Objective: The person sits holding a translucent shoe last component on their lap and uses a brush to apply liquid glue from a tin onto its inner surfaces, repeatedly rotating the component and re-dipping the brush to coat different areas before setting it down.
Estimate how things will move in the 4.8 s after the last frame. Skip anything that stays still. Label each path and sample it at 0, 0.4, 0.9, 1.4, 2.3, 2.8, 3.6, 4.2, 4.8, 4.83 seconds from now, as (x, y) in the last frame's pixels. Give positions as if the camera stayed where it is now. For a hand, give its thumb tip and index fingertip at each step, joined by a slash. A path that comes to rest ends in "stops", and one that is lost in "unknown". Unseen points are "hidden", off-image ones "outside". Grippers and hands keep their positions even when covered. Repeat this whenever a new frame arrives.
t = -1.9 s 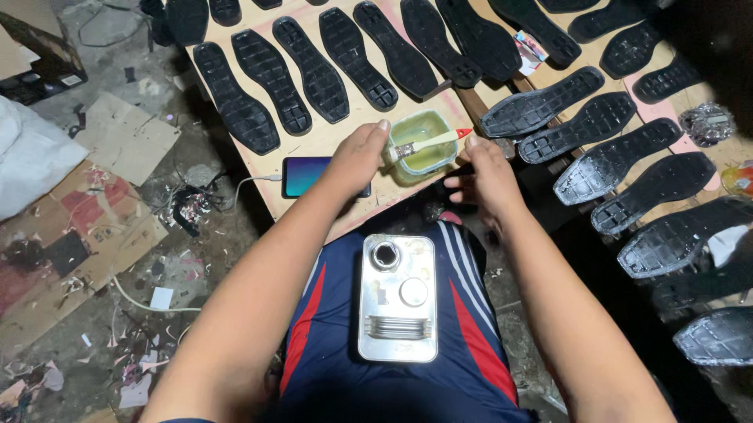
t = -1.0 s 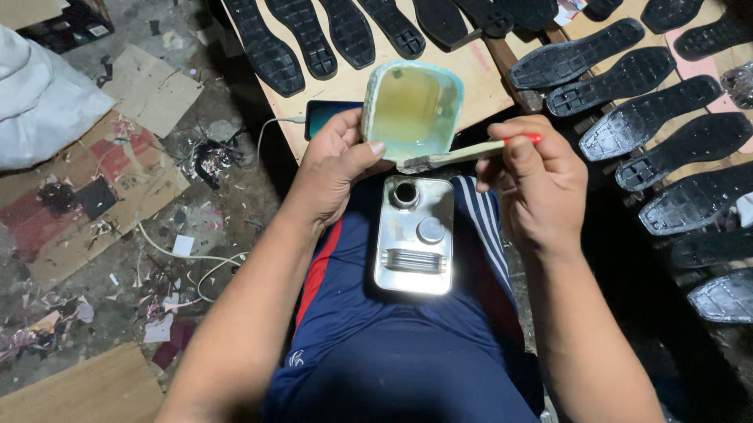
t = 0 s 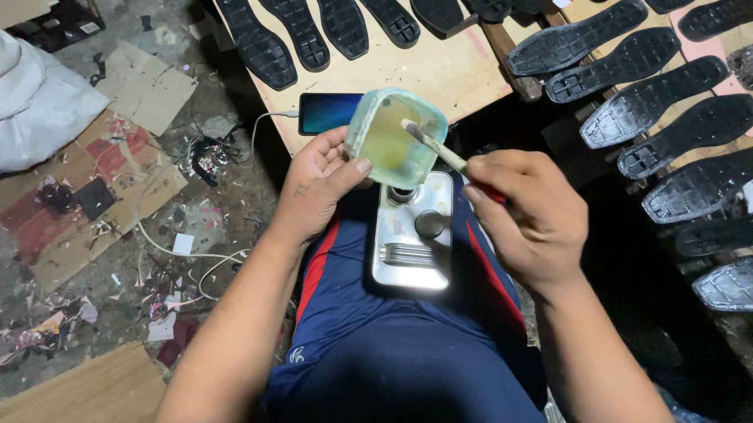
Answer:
translucent blue-green plastic tub: (397, 137) (400, 141) (404, 145) (412, 145) (404, 137) (403, 140) (402, 138) (404, 146) stops
small brush with red-tipped handle: (452, 159) (421, 155) (424, 161) (414, 156) (435, 150) (438, 158) (451, 156) (452, 185) (451, 209) (451, 210)
left hand: (365, 161)/(367, 128) (365, 165)/(369, 132) (368, 169)/(375, 131) (373, 171)/(383, 132) (377, 174)/(369, 127) (384, 181)/(371, 130) (382, 189)/(367, 124) (382, 203)/(367, 126) (380, 207)/(362, 131) (381, 206)/(360, 130)
right hand: (475, 192)/(479, 173) (433, 180)/(424, 158) (437, 186)/(424, 167) (433, 183)/(419, 167) (443, 175)/(436, 158) (446, 181)/(443, 161) (458, 177)/(455, 157) (459, 202)/(460, 183) (462, 229)/(466, 211) (460, 231)/(465, 213)

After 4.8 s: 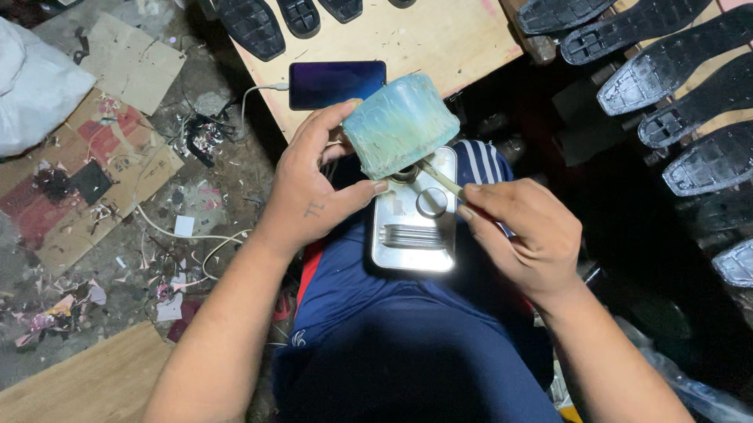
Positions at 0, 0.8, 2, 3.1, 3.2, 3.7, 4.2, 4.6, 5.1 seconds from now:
translucent blue-green plastic tub: (400, 125) (394, 118) (400, 119) (405, 119) (403, 117) (403, 117) (401, 113) (399, 108) (401, 114)
small brush with red-tipped handle: (454, 188) (441, 195) (465, 183) (431, 189) (434, 193) (434, 165) (461, 188) (458, 191) (433, 175)
left hand: (380, 186)/(354, 103) (375, 179)/(347, 98) (379, 184)/(353, 98) (384, 187)/(356, 98) (382, 186)/(353, 98) (383, 185)/(356, 97) (382, 184)/(354, 96) stops
right hand: (464, 210)/(469, 192) (455, 227)/(454, 208) (485, 212)/(485, 190) (444, 220)/(436, 198) (445, 221)/(439, 199) (448, 195)/(439, 171) (477, 226)/(476, 207) (473, 227)/(472, 204) (452, 207)/(436, 186)

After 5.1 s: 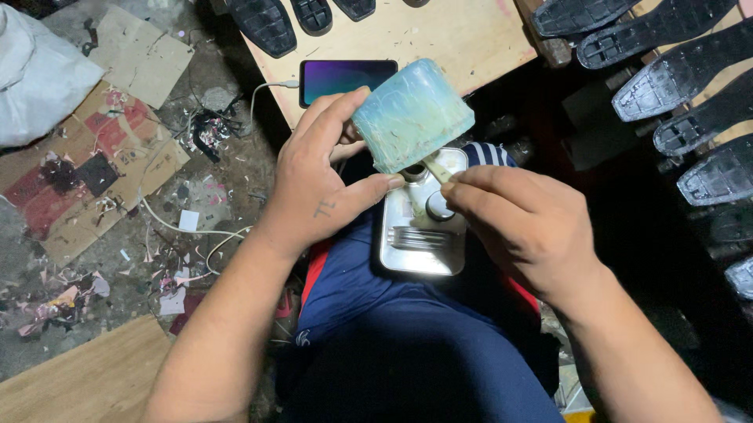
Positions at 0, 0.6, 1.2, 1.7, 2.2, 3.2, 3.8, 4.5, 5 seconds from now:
translucent blue-green plastic tub: (413, 115) (412, 113) (367, 95) (369, 99) (361, 95) (402, 112) (391, 107) (406, 121) (411, 126)
small brush with red-tipped handle: (445, 179) (473, 184) (460, 186) (450, 199) (513, 168) (445, 134) (466, 189) (423, 120) (404, 155)
left hand: (398, 181)/(367, 90) (396, 183)/(361, 90) (346, 137)/(323, 88) (346, 141)/(327, 96) (335, 138)/(318, 95) (390, 163)/(360, 96) (361, 143)/(351, 96) (375, 160)/(371, 105) (373, 161)/(378, 107)
right hand: (462, 211)/(447, 190) (484, 214)/(485, 194) (485, 218)/(481, 198) (475, 242)/(463, 222) (543, 192)/(550, 168) (449, 145)/(448, 123) (476, 205)/(485, 184) (439, 154)/(425, 137) (433, 174)/(413, 162)

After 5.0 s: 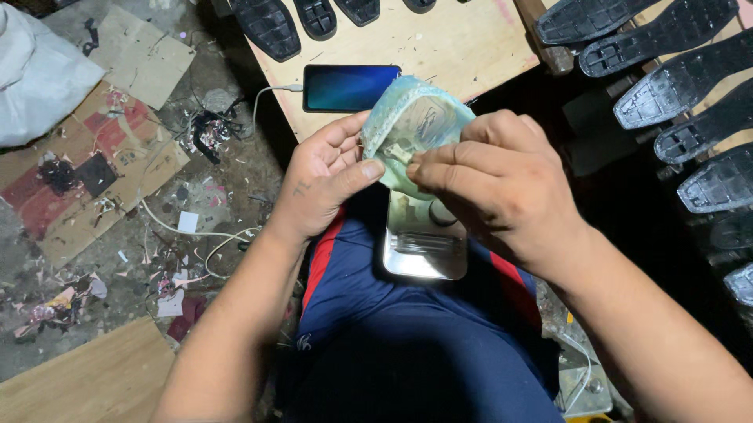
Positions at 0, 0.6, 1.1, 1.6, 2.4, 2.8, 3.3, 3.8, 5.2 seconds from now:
translucent blue-green plastic tub: (414, 132) (419, 135) (426, 133) (418, 124) (428, 133) (424, 131) (428, 130) (424, 129) (407, 116)
small brush with red-tipped handle: (408, 161) (437, 151) (442, 144) (453, 138) (452, 153) (436, 196) (438, 205) (465, 182) (479, 178)
left hand: (377, 166)/(381, 112) (382, 174)/(385, 113) (395, 182)/(394, 113) (390, 174)/(382, 109) (398, 193)/(390, 112) (395, 188)/(383, 106) (398, 189)/(384, 108) (395, 189)/(382, 107) (390, 182)/(364, 100)
right hand: (437, 180)/(417, 168) (469, 182)/(450, 162) (465, 172)/(452, 157) (462, 165)/(448, 148) (460, 185)/(455, 167) (461, 244)/(434, 219) (463, 255)/(443, 229) (482, 221)/(479, 199) (493, 199)/(498, 184)

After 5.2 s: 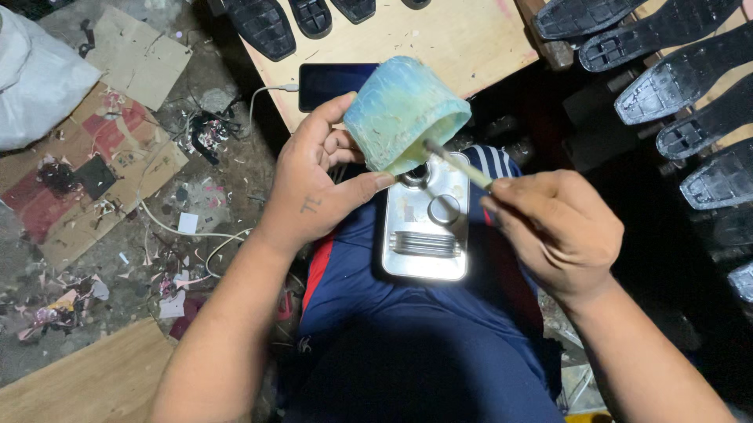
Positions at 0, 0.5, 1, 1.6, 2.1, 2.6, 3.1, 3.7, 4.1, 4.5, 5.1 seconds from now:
translucent blue-green plastic tub: (405, 115) (410, 120) (401, 118) (388, 106) (399, 117) (365, 97) (336, 68) (362, 100) (403, 121) (408, 123) (410, 128)
small brush with red-tipped handle: (478, 177) (467, 167) (476, 191) (476, 186) (485, 189) (474, 192) (477, 185) (551, 188) (443, 123) (435, 148) (424, 194)
left hand: (388, 182)/(361, 99) (390, 186)/(368, 100) (388, 180)/(356, 100) (377, 172)/(336, 90) (393, 180)/(354, 105) (346, 141)/(324, 99) (325, 137)/(296, 85) (350, 152)/(317, 96) (390, 177)/(360, 108) (381, 177)/(365, 106) (381, 180)/(366, 106)
right hand: (492, 198)/(498, 183) (480, 183)/(486, 167) (501, 216)/(505, 209) (505, 208)/(509, 196) (509, 218)/(517, 203) (508, 223)/(508, 212) (502, 216)/(508, 199) (569, 204)/(581, 175) (452, 146)/(448, 132) (460, 176)/(447, 152) (457, 238)/(435, 211)

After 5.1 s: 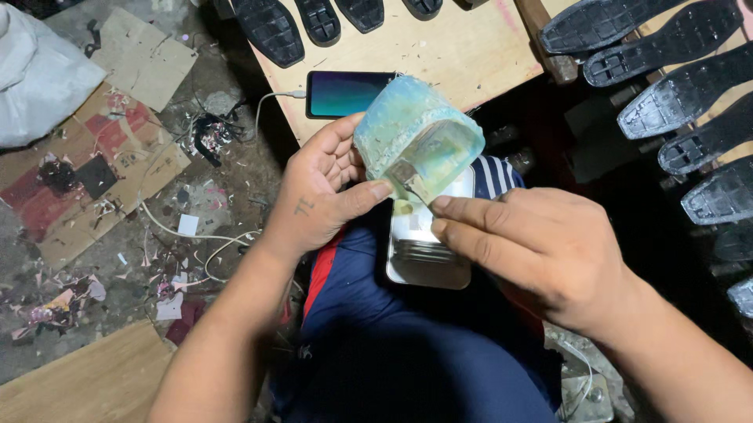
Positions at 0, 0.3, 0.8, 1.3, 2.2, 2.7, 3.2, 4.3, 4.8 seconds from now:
translucent blue-green plastic tub: (416, 137) (424, 137) (424, 137) (398, 111) (413, 124) (425, 136) (431, 149) (409, 130) (407, 127)
small brush with red-tipped handle: (431, 204) (440, 171) (469, 174) (457, 189) (482, 168) (459, 182) (463, 176) (475, 196) (503, 206)
left hand: (386, 188)/(372, 114) (395, 194)/(385, 114) (402, 193)/(392, 114) (379, 159)/(358, 98) (395, 185)/(369, 110) (403, 196)/(379, 120) (406, 206)/(393, 128) (399, 188)/(374, 115) (396, 183)/(370, 110)
right hand: (463, 248)/(441, 222) (466, 203)/(445, 183) (481, 187)/(475, 164) (482, 228)/(473, 212) (500, 198)/(507, 184) (480, 209)/(477, 191) (476, 196)/(467, 172) (497, 229)/(496, 208) (538, 232)/(544, 211)

